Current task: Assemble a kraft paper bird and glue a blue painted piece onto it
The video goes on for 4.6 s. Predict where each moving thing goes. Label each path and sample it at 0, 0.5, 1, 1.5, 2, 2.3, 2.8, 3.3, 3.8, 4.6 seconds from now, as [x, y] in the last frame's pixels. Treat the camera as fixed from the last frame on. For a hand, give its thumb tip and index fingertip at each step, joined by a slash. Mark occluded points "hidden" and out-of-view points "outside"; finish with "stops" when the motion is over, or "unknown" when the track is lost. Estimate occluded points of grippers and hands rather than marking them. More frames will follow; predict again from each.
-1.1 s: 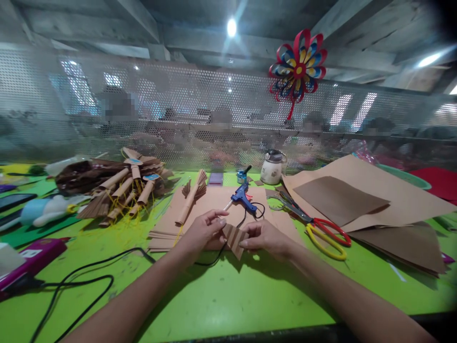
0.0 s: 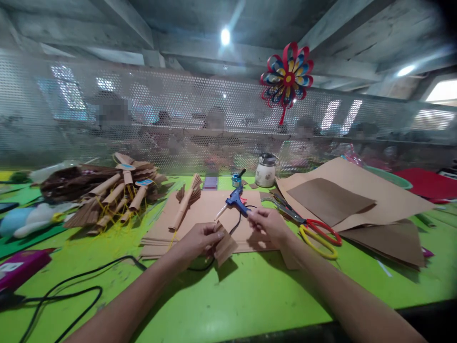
pleated brown paper triangle: [224, 247] [227, 261] [226, 271] [225, 273] [224, 278] [226, 278] [225, 275] [226, 277] [228, 277] [229, 280]
kraft paper strip: [289, 255] [289, 255] [289, 255] [289, 255] [289, 255] [292, 250] [295, 252] stops
left hand: [230, 234]/[218, 244] [235, 246]/[220, 253] [226, 259]/[225, 264] [231, 259]/[224, 268] [231, 263]/[222, 271] [231, 262]/[224, 270] [230, 260]/[224, 269] [231, 261]/[225, 269] [233, 263]/[227, 272] [232, 232]/[235, 228]
right hand: [246, 214]/[250, 224] [270, 195]/[272, 193] [280, 196]/[283, 193] [270, 203]/[271, 209] [274, 219]/[276, 222] [279, 234]/[281, 230] unknown

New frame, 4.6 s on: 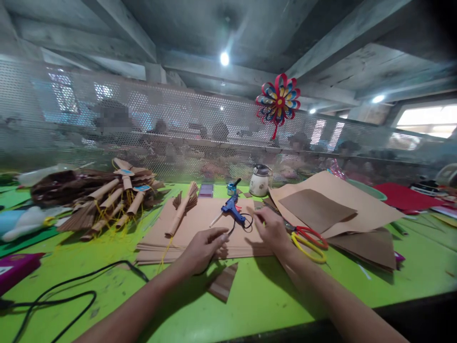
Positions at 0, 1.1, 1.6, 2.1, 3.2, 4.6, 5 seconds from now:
round kraft paper piece: hidden hidden hidden hidden [237, 257] [255, 281] [246, 277]
small blue paint jar: [231, 190] [231, 190] [231, 190] [232, 187] [251, 238] [254, 240] [254, 240]
black marker with blue tip: [236, 183] [236, 183] [236, 183] [238, 180] [263, 229] [273, 221] [271, 220]
left hand: [229, 235]/[231, 233] [228, 245]/[225, 237] [226, 251]/[225, 246] [224, 255]/[226, 248] [238, 253]/[241, 248] [252, 275]/[254, 281] [245, 265]/[245, 267]
right hand: [255, 216]/[252, 218] [250, 191]/[251, 189] [234, 181]/[234, 180] [230, 179]/[229, 177] [253, 244]/[247, 225] [271, 216]/[271, 223] [268, 217]/[270, 224]

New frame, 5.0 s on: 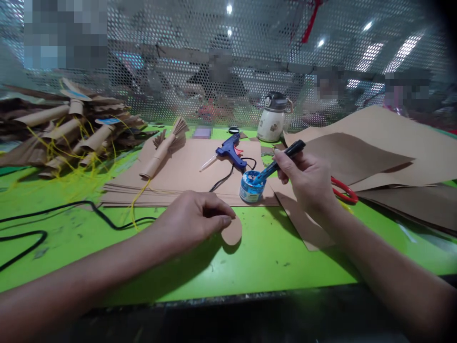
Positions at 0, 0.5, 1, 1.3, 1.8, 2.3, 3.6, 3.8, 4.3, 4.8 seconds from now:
pleated brown paper triangle: [210, 230] [210, 230] [210, 230] [210, 230] [241, 220] [228, 224] stops
round kraft paper piece: [232, 232] [207, 239] [233, 240] [230, 238] [238, 241] [236, 238] [233, 242] stops
black marker with blue tip: [280, 161] [281, 161] [281, 162] [281, 162] [280, 162] [301, 157] [263, 211] [263, 212] [267, 209] [267, 218]
left hand: [232, 219]/[233, 220] [209, 226]/[216, 232] [229, 227]/[240, 232] [226, 226]/[235, 232] [234, 229]/[242, 233] [233, 255]/[235, 249] [234, 265]/[232, 261] [232, 259]/[235, 257] [227, 265]/[227, 260] [224, 267]/[228, 265]
right hand: [275, 153]/[277, 167] [276, 154]/[278, 167] [273, 158]/[277, 168] [272, 159]/[276, 167] [272, 157]/[276, 167] [303, 144]/[299, 154] [255, 212]/[253, 211] [255, 213]/[252, 212] [262, 209]/[255, 208] [262, 221]/[253, 215]

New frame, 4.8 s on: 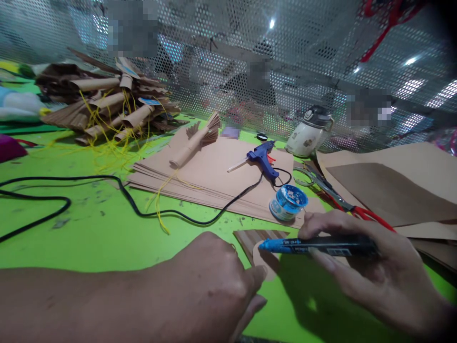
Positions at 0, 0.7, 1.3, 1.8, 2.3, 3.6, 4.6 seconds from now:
black marker with blue tip: [318, 246] [316, 248] [318, 249] [317, 249] [315, 248] [331, 242] [340, 187]
left hand: [254, 291]/[259, 291] [256, 292]/[256, 290] [255, 290]/[261, 289] [255, 290]/[263, 287] [252, 287]/[257, 282] stops
right hand: [315, 249]/[309, 240] [314, 251]/[308, 244] [316, 252]/[310, 243] [313, 251]/[307, 242] [312, 251]/[308, 243] [325, 244]/[320, 238] [338, 178]/[336, 192]

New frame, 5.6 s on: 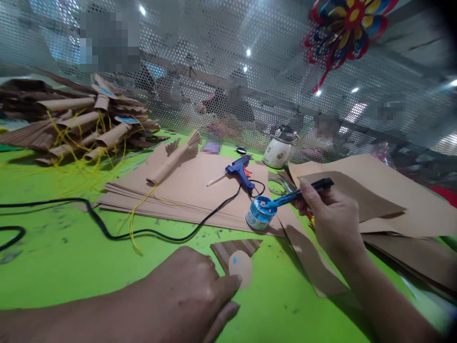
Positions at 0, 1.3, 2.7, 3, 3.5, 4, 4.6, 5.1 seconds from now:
black marker with blue tip: [298, 193] [314, 199] [279, 241] [279, 241] [279, 241] [277, 239] [277, 239] [286, 221]
right hand: [299, 186]/[298, 200] [317, 193]/[309, 194] [276, 242]/[275, 238] [276, 240]/[274, 239] stops

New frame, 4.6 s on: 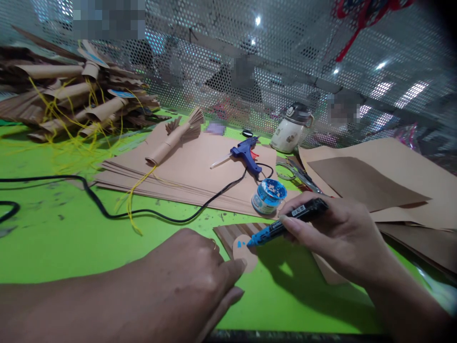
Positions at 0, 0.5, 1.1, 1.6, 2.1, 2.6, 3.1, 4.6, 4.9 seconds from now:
black marker with blue tip: [286, 225] [299, 205] [312, 183] [311, 182] [354, 196] [290, 221] [283, 220] [283, 225] [284, 225]

